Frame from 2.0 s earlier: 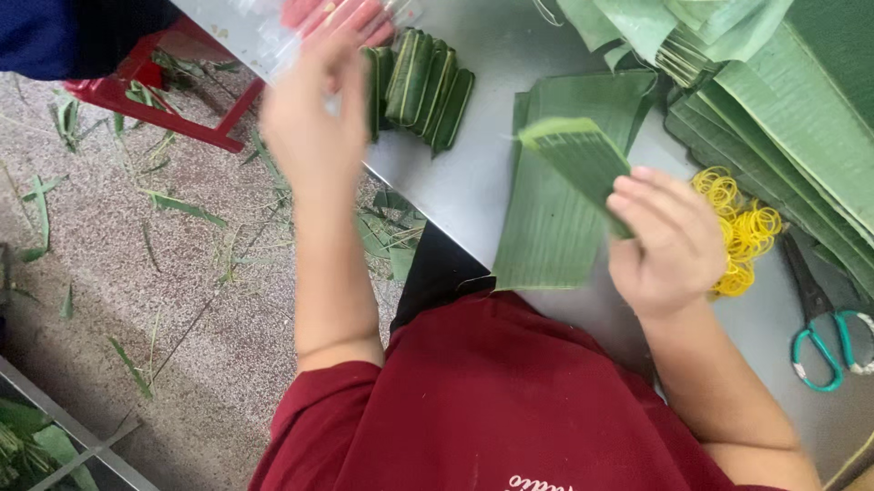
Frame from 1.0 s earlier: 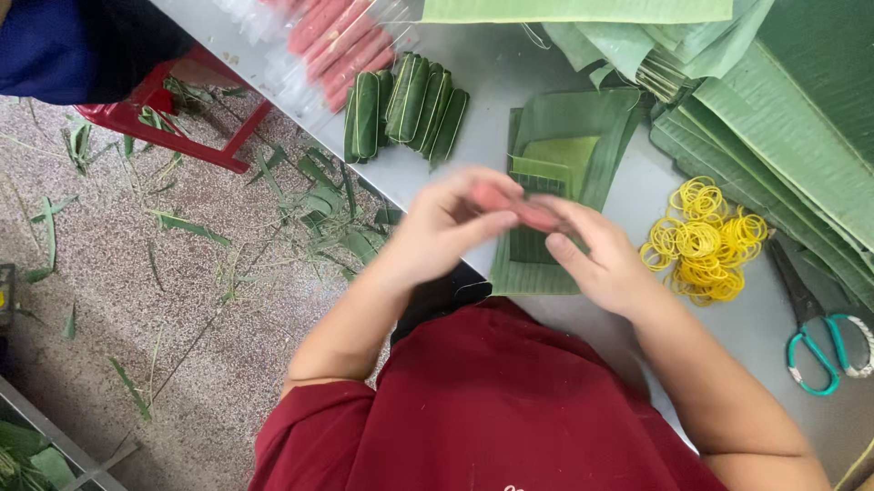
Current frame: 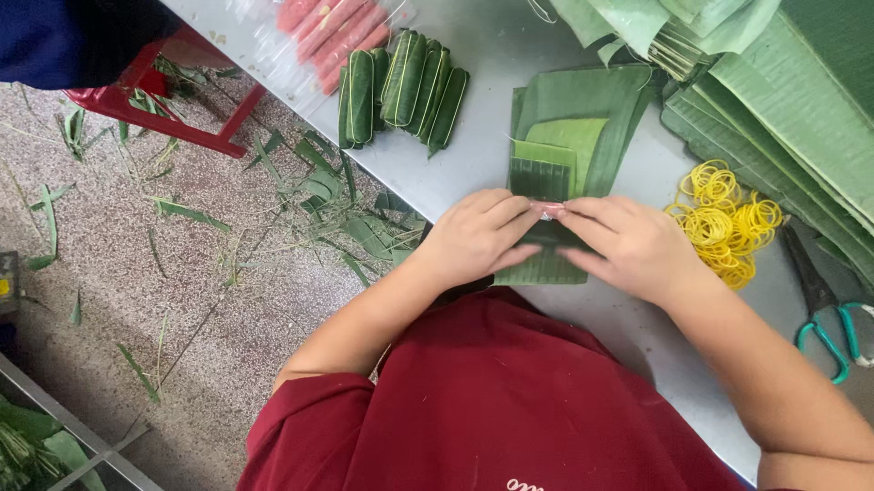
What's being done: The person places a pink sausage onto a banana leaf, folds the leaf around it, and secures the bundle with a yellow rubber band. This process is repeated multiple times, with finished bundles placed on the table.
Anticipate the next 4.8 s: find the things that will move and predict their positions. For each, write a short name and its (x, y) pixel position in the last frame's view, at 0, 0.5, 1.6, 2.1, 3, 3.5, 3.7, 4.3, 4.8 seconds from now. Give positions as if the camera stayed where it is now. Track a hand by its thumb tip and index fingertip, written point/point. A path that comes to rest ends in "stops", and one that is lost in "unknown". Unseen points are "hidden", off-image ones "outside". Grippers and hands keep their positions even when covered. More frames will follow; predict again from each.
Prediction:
small folded banana leaf piece: (550, 177) (555, 165) (565, 194) (554, 199) hidden hidden hidden hidden hidden
dark green banana leaf wrapper: (580, 106) (580, 106) (568, 153) (563, 155) (567, 141) (565, 114) (563, 99) (577, 129) (562, 207)
left hand: (531, 244)/(538, 206) (532, 220)/(528, 197) (543, 218)/(546, 200) (532, 249)/(544, 228) (542, 187)/(540, 170) (543, 160)/(544, 135) (540, 141)/(546, 112) (567, 150)/(571, 102) (562, 214)/(577, 156)
right hand: (569, 243)/(565, 210) (560, 222)/(559, 196) (557, 240)/(560, 211) (555, 255)/(558, 227) (561, 200)/(563, 176) (574, 166)/(566, 131) (568, 149)/(568, 111) (580, 158)/(601, 93) (561, 262)/(569, 208)

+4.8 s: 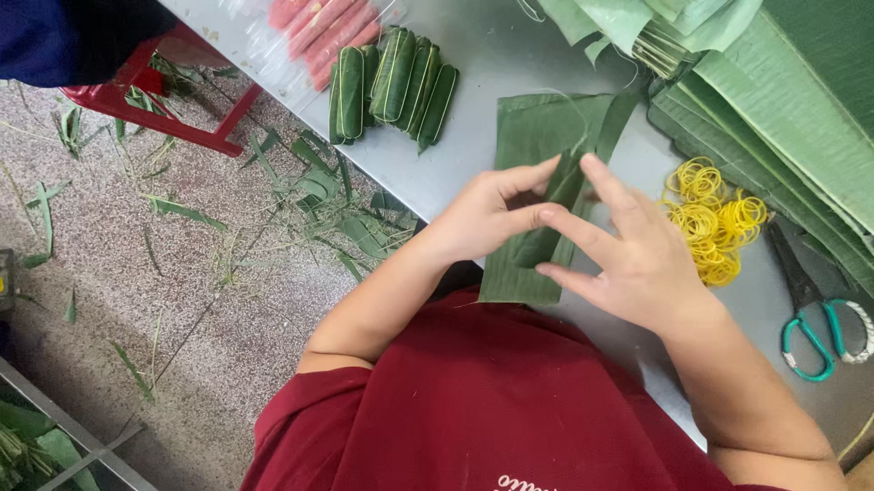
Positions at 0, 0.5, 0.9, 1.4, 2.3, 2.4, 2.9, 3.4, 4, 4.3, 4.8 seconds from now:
dark green banana leaf wrapper: (550, 207) (564, 234) (559, 275) (543, 264) (571, 288) (570, 287) (592, 279) (567, 254) (542, 222) (547, 224) (546, 242)
yellow rubber band: hidden hidden hidden hidden hidden hidden (702, 184) (605, 226) (538, 232) (536, 219) (584, 207)
left hand: (551, 213)/(566, 156) (547, 277)/(563, 176) (547, 272)/(579, 214) (526, 254)/(569, 269) (562, 323)/(578, 222) (565, 329)/(574, 223) (585, 333)/(602, 223) (552, 316)/(588, 197) (546, 280)/(543, 163) (537, 263)/(558, 180) (568, 269)/(531, 196)
right hand: (550, 261)/(556, 208) (562, 273)/(579, 200) (548, 279)/(545, 240) (534, 269)/(538, 244) (584, 243)/(576, 237) (582, 241)/(566, 237) (707, 188)/(710, 189) (614, 243)/(618, 231) (563, 309)/(568, 299) (548, 297)/(557, 279) (575, 230)/(565, 178)

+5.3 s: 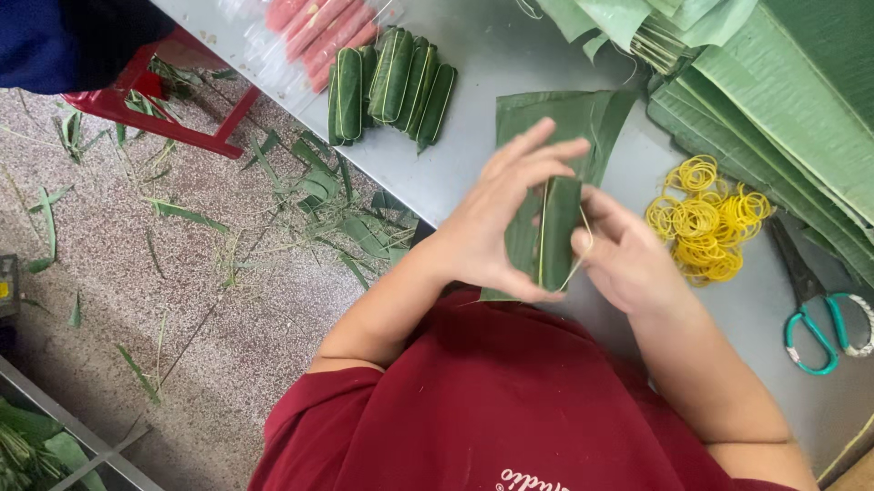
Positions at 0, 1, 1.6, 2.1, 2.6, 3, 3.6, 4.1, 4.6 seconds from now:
dark green banana leaf wrapper: (557, 233) (359, 92) stops
light green banana leaf: hidden (587, 12) (575, 97) (537, 119) (253, 146) (167, 137) (520, 219) (541, 235) (554, 175)
yellow rubber band: (583, 232) (362, 92) hidden hidden hidden (369, 93) stops
left hand: (560, 293)/(571, 170) (371, 139)/(341, 77) (439, 130)/(457, 124) (486, 139)/(521, 123) (304, 163)/(304, 143) (263, 165)/(247, 138) (504, 165)/(532, 164) (526, 243)/(519, 235) (261, 149)/(254, 132)
right hand: (582, 236)/(561, 197) (573, 41)/(544, 64) (683, 134)/(647, 154) (585, 186)/(577, 197) (729, 46)/(714, 58) outside (513, 291)/(507, 228) (570, 191)/(576, 189) (553, 226)/(531, 206)

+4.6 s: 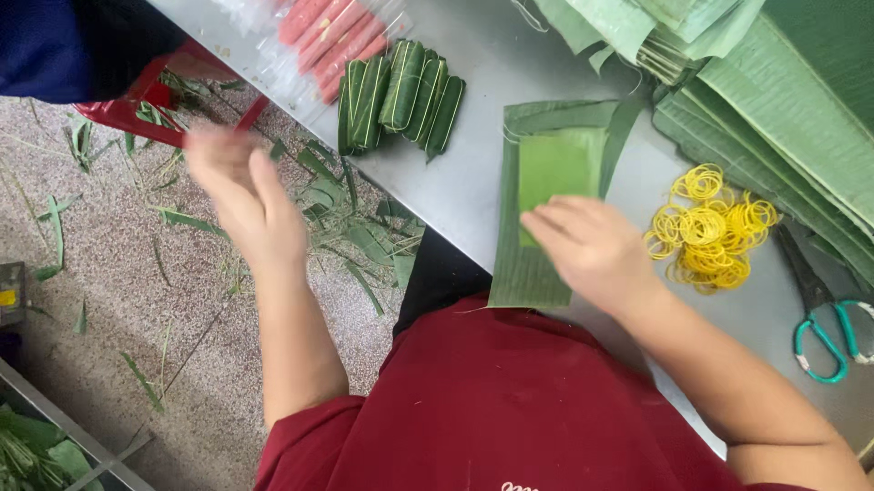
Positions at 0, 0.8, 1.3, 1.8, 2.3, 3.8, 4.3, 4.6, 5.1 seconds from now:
pink sausage in plastic wrap: hidden (297, 21) (525, 227) (538, 233) hidden hidden hidden hidden hidden
dark green banana leaf wrapper: (546, 205) (546, 205) (546, 205) (546, 205) (546, 205) (561, 174) (560, 174) (557, 165) (551, 139)
light green banana leaf: (556, 184) (693, 157) (551, 193) (549, 192) (554, 176) (540, 230) (550, 214) hidden hidden
left hand: (268, 157)/(261, 140) outside/(300, 7) (495, 212)/(515, 208) (521, 240)/(510, 230) (531, 227)/(539, 210) (521, 281)/(529, 258) (528, 240)/(526, 223) (528, 217)/(518, 197) (528, 183)/(525, 140)
right hand: (555, 235)/(533, 215) (597, 240)/(596, 209) (558, 243)/(551, 256) (550, 246)/(558, 233) (553, 228)/(555, 212) (551, 284)/(546, 254) (550, 251)/(546, 226) (546, 220)/(549, 199) (563, 187)/(549, 156)

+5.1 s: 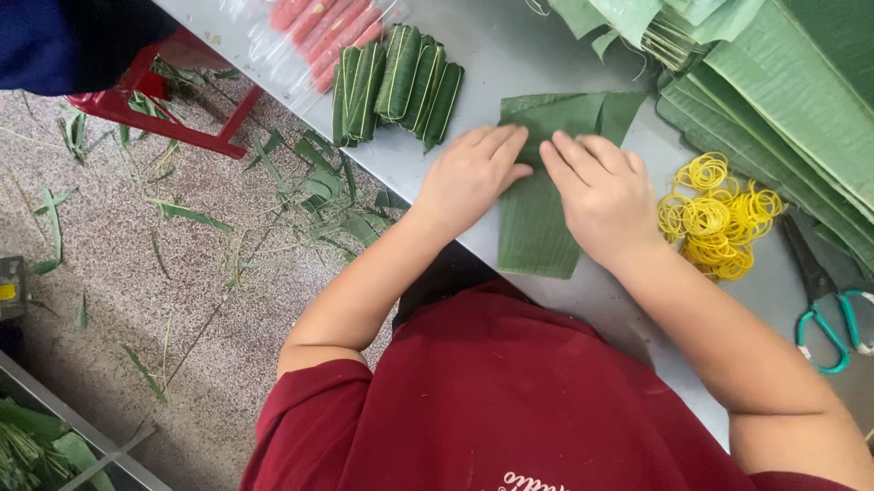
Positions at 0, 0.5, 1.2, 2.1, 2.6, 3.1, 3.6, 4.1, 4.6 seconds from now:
dark green banana leaf wrapper: (546, 130) (553, 192) (581, 217) (611, 260) (592, 256) (623, 275) (654, 279) (612, 292) (605, 289)
left hand: (523, 175)/(520, 131) (545, 210)/(548, 162) (553, 258)/(553, 160) (542, 250)/(598, 233) (556, 308)/(560, 205) (561, 283)/(613, 230) (592, 292)/(616, 214) (558, 311)/(602, 244) (570, 320)/(594, 227)
right hand: (559, 178)/(545, 147) (581, 191)/(567, 144) (546, 266)/(555, 203) (557, 252)/(559, 236) (595, 227)/(582, 202) (620, 249)/(604, 234) (628, 239)/(630, 220) (608, 257)/(584, 238) (600, 242)/(575, 232)

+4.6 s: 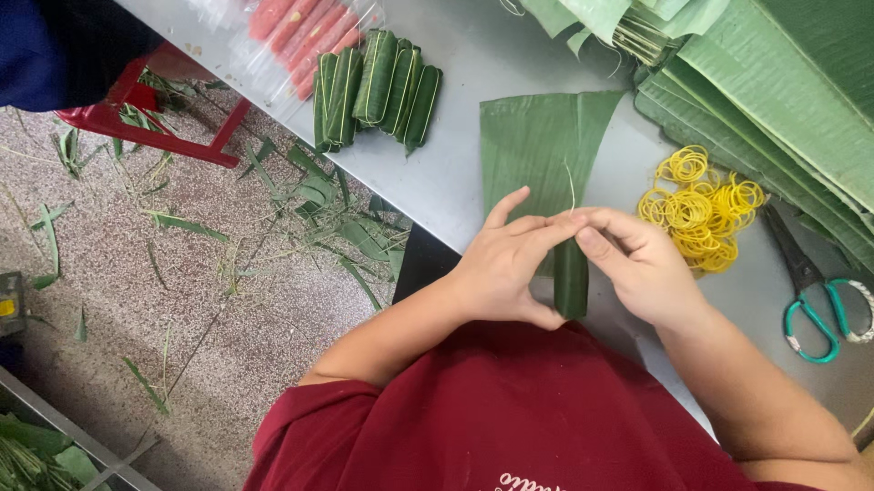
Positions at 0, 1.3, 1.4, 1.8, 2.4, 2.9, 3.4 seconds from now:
dark green banana leaf wrapper: (571, 273) (552, 247) (538, 215) (525, 198) (447, 157) (527, 221) (520, 261)
yellow rubber band: hidden (573, 218) (551, 226) (547, 200) (492, 224) (530, 224) (535, 260)
left hand: (560, 314)/(579, 219) (540, 293)/(549, 185) (539, 268)/(534, 157) (543, 259)/(518, 147) (475, 194)/(473, 146) (547, 260)/(504, 171) (504, 316)/(535, 200)
right hand: (587, 234)/(563, 226) (608, 234)/(601, 245) (578, 276)/(579, 277) (566, 260)/(564, 256) (538, 298)/(526, 279) (555, 253)/(528, 217) (567, 213)/(539, 227)

